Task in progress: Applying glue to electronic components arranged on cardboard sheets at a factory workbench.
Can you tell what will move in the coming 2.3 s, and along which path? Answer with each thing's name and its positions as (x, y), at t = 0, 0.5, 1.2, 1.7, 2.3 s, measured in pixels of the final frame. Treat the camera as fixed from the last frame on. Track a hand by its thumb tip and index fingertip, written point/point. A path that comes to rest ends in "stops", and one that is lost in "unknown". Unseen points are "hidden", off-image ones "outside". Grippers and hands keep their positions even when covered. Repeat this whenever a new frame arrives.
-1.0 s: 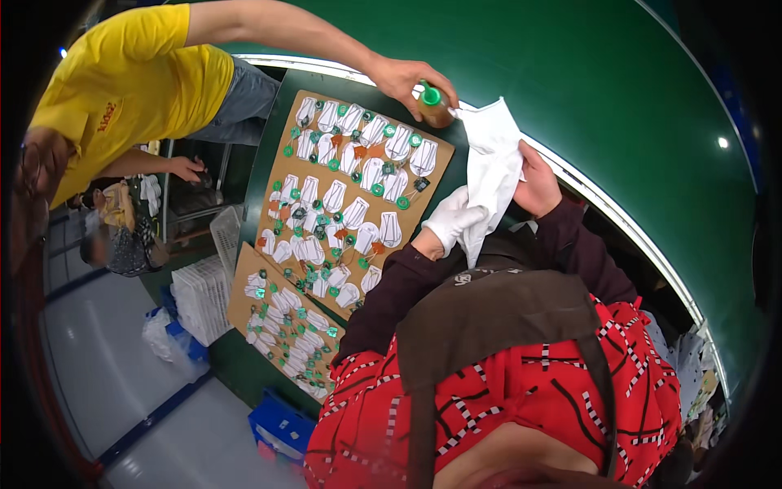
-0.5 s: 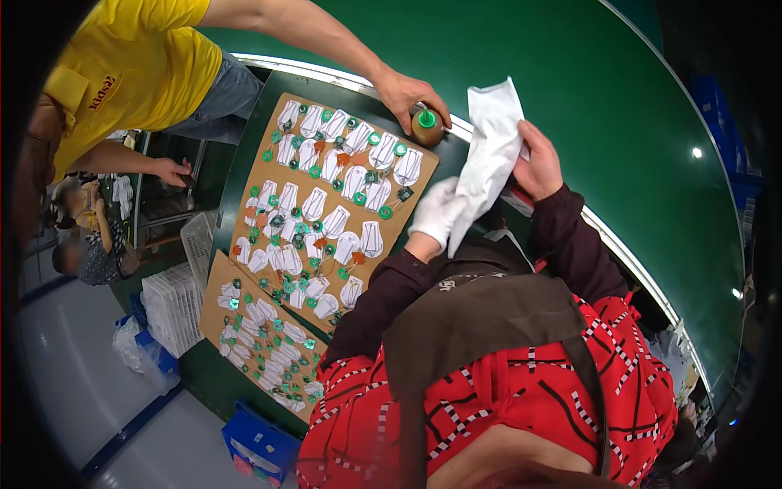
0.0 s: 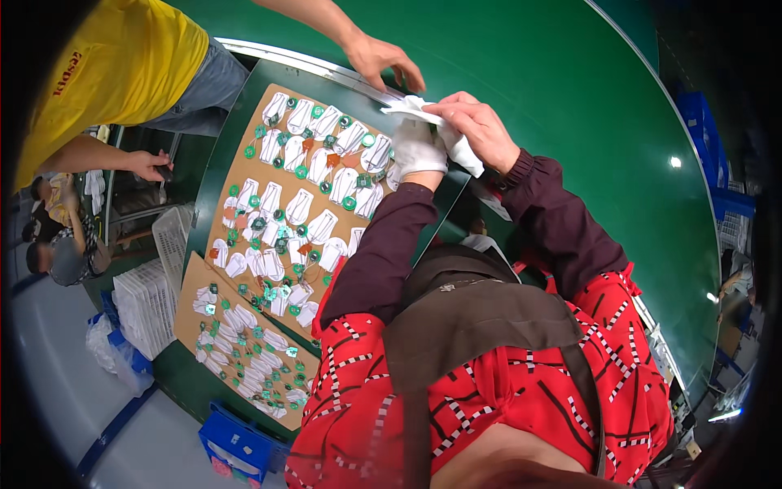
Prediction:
white cloth: (447, 132) (447, 125) (484, 103) (456, 127) (450, 156)
glue bottle with green nozzle: hidden hidden (441, 130) (401, 187) (405, 254)
left hand: (439, 126)/(428, 117) (450, 127)/(443, 119) (445, 129)/(433, 117) (377, 183)/(368, 171) (389, 252)/(381, 239)
right hand: (445, 118)/(433, 108) (458, 110)/(447, 102) (498, 83)/(494, 74) (468, 154)/(469, 141) (450, 187)/(455, 164)

